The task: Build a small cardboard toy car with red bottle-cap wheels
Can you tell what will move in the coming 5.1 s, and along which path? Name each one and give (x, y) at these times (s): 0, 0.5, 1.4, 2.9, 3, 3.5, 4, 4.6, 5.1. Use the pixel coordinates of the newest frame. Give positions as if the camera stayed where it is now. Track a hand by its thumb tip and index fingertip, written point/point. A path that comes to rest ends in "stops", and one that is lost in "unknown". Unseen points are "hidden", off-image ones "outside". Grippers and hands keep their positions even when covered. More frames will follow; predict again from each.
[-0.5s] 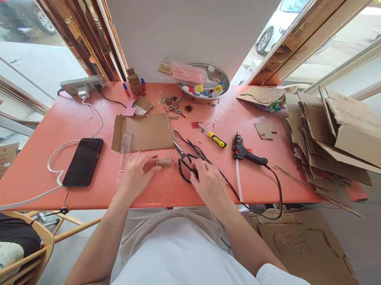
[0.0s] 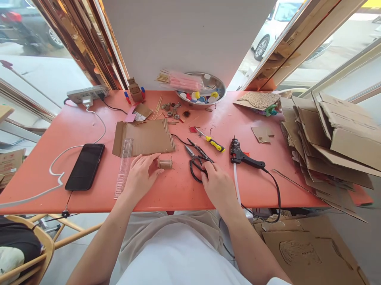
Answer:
small cardboard car body with red side: (165, 164) (168, 162) (168, 162) (168, 162) (168, 162) (168, 162) (163, 151) (166, 153) (166, 149)
thin wooden stick: hidden hidden hidden hidden hidden hidden (164, 97) (185, 154) (182, 155)
left hand: (156, 167)/(160, 156) (155, 165)/(157, 153) (135, 119)/(133, 113) (156, 165)/(166, 160) (159, 165)/(169, 156) (163, 166)/(170, 157) (158, 156)/(164, 148) (160, 160)/(162, 154) (163, 159)/(160, 154)
right hand: (205, 171)/(199, 172) (188, 173)/(186, 179) (185, 171)/(179, 174) (199, 162)/(191, 162) (188, 151)/(182, 152) (157, 113)/(155, 117) (170, 103)/(163, 104) (195, 155)/(189, 158) (194, 155)/(187, 158)

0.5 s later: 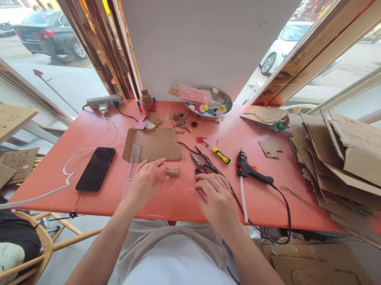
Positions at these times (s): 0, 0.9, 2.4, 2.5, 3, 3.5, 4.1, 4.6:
small cardboard car body with red side: (173, 172) (173, 172) (173, 172) (173, 172) (173, 172) (171, 159) (174, 161) (175, 158)
thin wooden stick: hidden hidden hidden hidden hidden (174, 108) (192, 164) (189, 165)
left hand: (161, 172)/(164, 161) (145, 126)/(143, 120) (162, 172)/(172, 168) (165, 173)/(175, 164) (169, 174)/(176, 165) (164, 163)/(171, 156) (166, 168)/(169, 162) (169, 167)/(167, 162)
right hand: (194, 183)/(192, 189) (191, 180)/(184, 184) (206, 173)/(198, 172) (195, 161)/(189, 161) (166, 122)/(164, 125) (179, 114)/(173, 114) (201, 165)/(196, 168) (200, 165)/(193, 167)

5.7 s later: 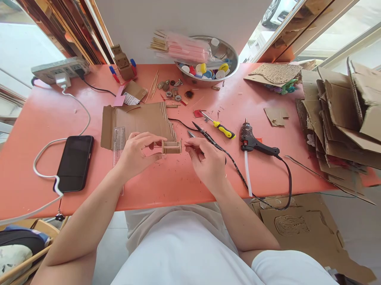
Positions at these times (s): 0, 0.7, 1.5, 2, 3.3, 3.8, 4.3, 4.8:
red bottle cap: hidden hidden hidden hidden hidden hidden (213, 61) (181, 171)
left hand: (163, 151)/(166, 143) (159, 150)/(166, 141) (161, 157)/(165, 150) (165, 156)/(168, 146) (150, 134)/(154, 138) (145, 139)/(152, 140) (147, 136)/(153, 140) (183, 175)/(185, 164)
right hand: (187, 144)/(180, 146) (188, 146)/(181, 141) (189, 150)/(180, 152) (200, 151)/(191, 147) (213, 67)/(213, 69) (211, 85)/(218, 81) (203, 57)/(225, 57) (182, 163)/(179, 175)

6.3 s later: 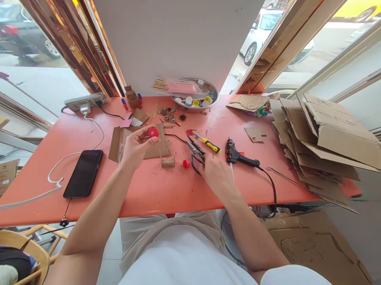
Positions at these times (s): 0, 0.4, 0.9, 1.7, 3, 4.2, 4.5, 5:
black-handled scissors: (196, 156) (186, 144) (184, 139) (175, 154) (175, 154) (172, 155) (173, 154) (176, 152)
red bottle cap: (153, 133) (157, 136) (160, 142) (154, 137) (154, 135) (148, 134) (151, 136) (154, 138)
left hand: (161, 139)/(155, 127) (160, 140)/(161, 128) (168, 146)/(161, 139) (154, 133)/(161, 137) (158, 138)/(154, 130) (158, 139)/(150, 128) (151, 135)/(154, 129) (152, 131)/(161, 136)
right hand: (200, 161)/(199, 163) (175, 156)/(180, 153) (181, 147)/(184, 149) (171, 162)/(176, 159) (174, 165)/(171, 159) (171, 162)/(170, 168) (168, 162)/(168, 168) (173, 160)/(176, 156)

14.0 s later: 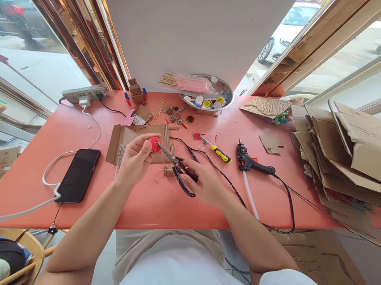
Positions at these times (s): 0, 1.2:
right hand: (172, 174)/(173, 174) (182, 169)/(180, 164)

